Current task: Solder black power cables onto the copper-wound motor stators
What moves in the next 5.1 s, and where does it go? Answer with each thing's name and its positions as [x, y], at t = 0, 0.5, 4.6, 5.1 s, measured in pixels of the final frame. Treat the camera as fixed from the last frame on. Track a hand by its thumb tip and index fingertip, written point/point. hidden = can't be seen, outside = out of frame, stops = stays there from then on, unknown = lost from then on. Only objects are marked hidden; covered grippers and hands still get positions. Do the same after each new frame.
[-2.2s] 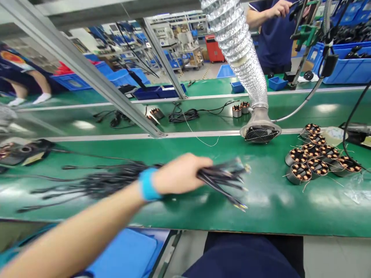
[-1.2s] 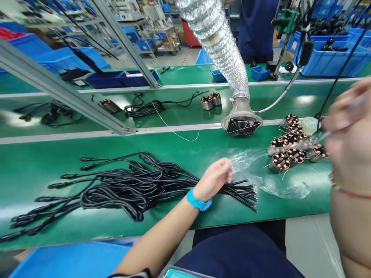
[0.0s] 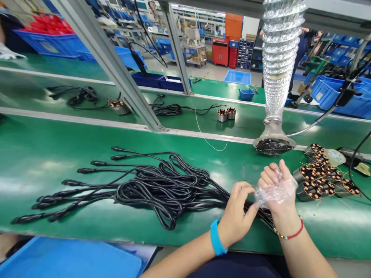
clear plastic wrap: [275, 192] [247, 199] [195, 126] [195, 126]
copper-wound motor stator: [309, 191] [309, 191] [309, 191] [302, 186]
left hand: [258, 205]/[259, 198] [251, 184]/[244, 185] [251, 195]/[252, 197] [259, 189]/[259, 191]
right hand: [278, 160]/[271, 174] [246, 185]/[244, 173] unknown

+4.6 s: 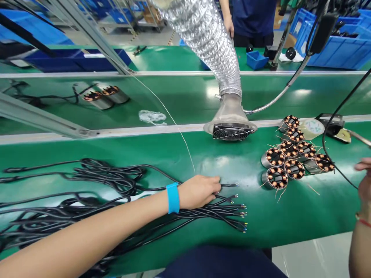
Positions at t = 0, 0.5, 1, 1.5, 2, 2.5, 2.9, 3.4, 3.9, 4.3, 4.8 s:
soldering iron: hidden [285, 193] [246, 185] [246, 178] [246, 178] [248, 175] [252, 187] [253, 189] [245, 188] [241, 188] [238, 190]
copper-wound motor stator: [275, 178] [272, 175] [235, 176] [237, 175] [238, 175] [239, 171] [235, 170] stops
left hand: [212, 196]/[214, 197] [222, 186]/[225, 187] [216, 150]/[218, 158] [226, 163]/[226, 171] [224, 173]/[224, 177] [226, 193]/[229, 192] [214, 185]/[216, 193] [219, 211]/[218, 210] [216, 192]/[219, 195] [219, 177]/[213, 193] [218, 192]/[215, 206]

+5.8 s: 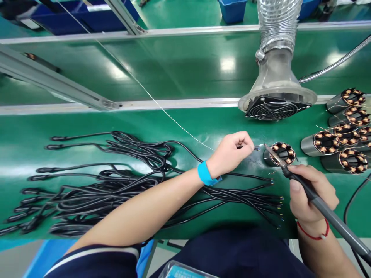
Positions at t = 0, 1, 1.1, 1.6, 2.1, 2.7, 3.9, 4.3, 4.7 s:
soldering iron: [310, 195] [305, 190] [305, 190] [306, 189] [308, 181] [287, 162] [290, 160] [319, 192] [310, 209]
black power cable: [139, 150] [142, 149] [142, 149] [142, 149] [139, 150] [132, 153] [140, 153] [144, 153] [145, 154]
left hand: [252, 148]/[250, 152] [251, 146]/[250, 150] [251, 146]/[250, 150] [251, 146]/[251, 149] [254, 146]/[253, 149] [256, 149]/[254, 151] [254, 154]/[254, 158] stops
right hand: [288, 181]/[288, 169] [285, 179]/[285, 168] [285, 179]/[285, 168] [289, 180]/[287, 167] [285, 172]/[301, 149] [266, 159]/[279, 138] [269, 155]/[281, 134] [294, 177]/[304, 155] [293, 195]/[292, 185]

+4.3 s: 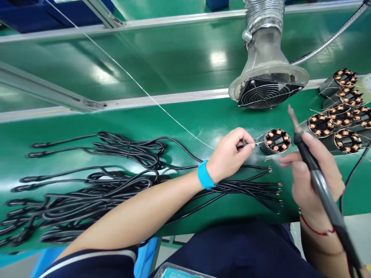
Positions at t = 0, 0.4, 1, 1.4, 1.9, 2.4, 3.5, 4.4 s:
soldering iron: [314, 171] [307, 189] [301, 191] [298, 180] [290, 162] [281, 161] [281, 152] [305, 190]
black power cable: [130, 149] [133, 150] [135, 149] [133, 149] [124, 150] [119, 152] [128, 153] [135, 152]
left hand: [250, 145]/[250, 148] [249, 144]/[250, 148] [249, 143]/[250, 147] [250, 143]/[251, 147] [253, 145]/[254, 148] [260, 148]/[262, 153] [248, 142]/[250, 146] [250, 150]/[251, 154]
right hand: [289, 160]/[298, 136] [289, 178]/[287, 168] [283, 183]/[284, 171] [278, 171]/[288, 153] [269, 153]/[276, 130] [264, 152]/[270, 131] [264, 146]/[266, 126] [286, 180]/[294, 166]

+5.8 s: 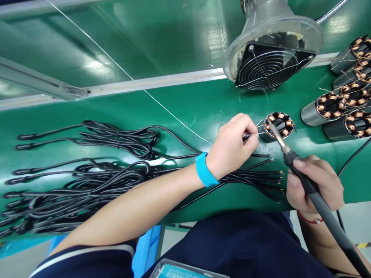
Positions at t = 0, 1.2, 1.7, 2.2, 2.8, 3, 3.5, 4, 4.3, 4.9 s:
soldering iron: [307, 184] [305, 192] [307, 188] [326, 158] [291, 129] [288, 126] [284, 130] [293, 132] [292, 136] [288, 137]
copper-wound motor stator: [277, 127] [277, 127] [277, 127] [277, 127] [274, 126] [273, 125] [270, 127] [270, 132] [272, 132] [269, 132]
left hand: [249, 134]/[252, 140] [249, 135]/[252, 140] [249, 134]/[253, 140] [249, 134]/[253, 139] [248, 134]/[251, 136] [249, 133]/[251, 134] [251, 130]/[247, 134] [260, 131]/[254, 133] [258, 137]/[247, 140] [258, 137]/[258, 146]
right hand: [283, 173]/[290, 160] [283, 182]/[286, 171] [287, 179]/[289, 168] [294, 145]/[299, 117] [270, 135]/[275, 109] [269, 132]/[273, 107] [272, 131]/[269, 107] [276, 135]/[278, 110] [272, 139]/[275, 113] [267, 135]/[273, 116]

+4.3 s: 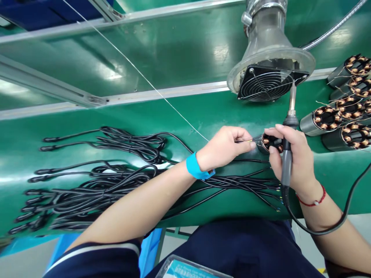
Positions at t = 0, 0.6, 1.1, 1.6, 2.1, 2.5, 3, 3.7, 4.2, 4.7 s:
soldering iron: [288, 147] [285, 147] [333, 132] [296, 147] [284, 144] [290, 142] [292, 142] [295, 140] [318, 164] [301, 159]
copper-wound motor stator: [270, 142] [268, 141] [235, 121] [222, 112] stops
copper-wound motor stator: [322, 120] [322, 120] [320, 121] [272, 139] [266, 142] [269, 141] [271, 140] [276, 138] [279, 135] [279, 135]
black power cable: hidden hidden hidden hidden hidden hidden hidden [108, 180] [91, 184] [79, 185]
left hand: [257, 146]/[247, 149] [257, 146]/[257, 154] [214, 91]/[215, 94] [244, 127]/[246, 132] [246, 125]/[249, 133] [254, 140]/[251, 144] [255, 146]/[251, 150] [261, 161]/[264, 159] [257, 165]/[253, 163] [261, 146]/[254, 150]
right hand: [270, 148]/[271, 126] [266, 144]/[270, 128] [307, 129]/[317, 112] [288, 149]/[282, 140] [259, 154]/[271, 131] [266, 153]/[277, 130] [267, 152]/[279, 129] [273, 148]/[280, 124] [291, 155]/[303, 134] [270, 155]/[284, 132]

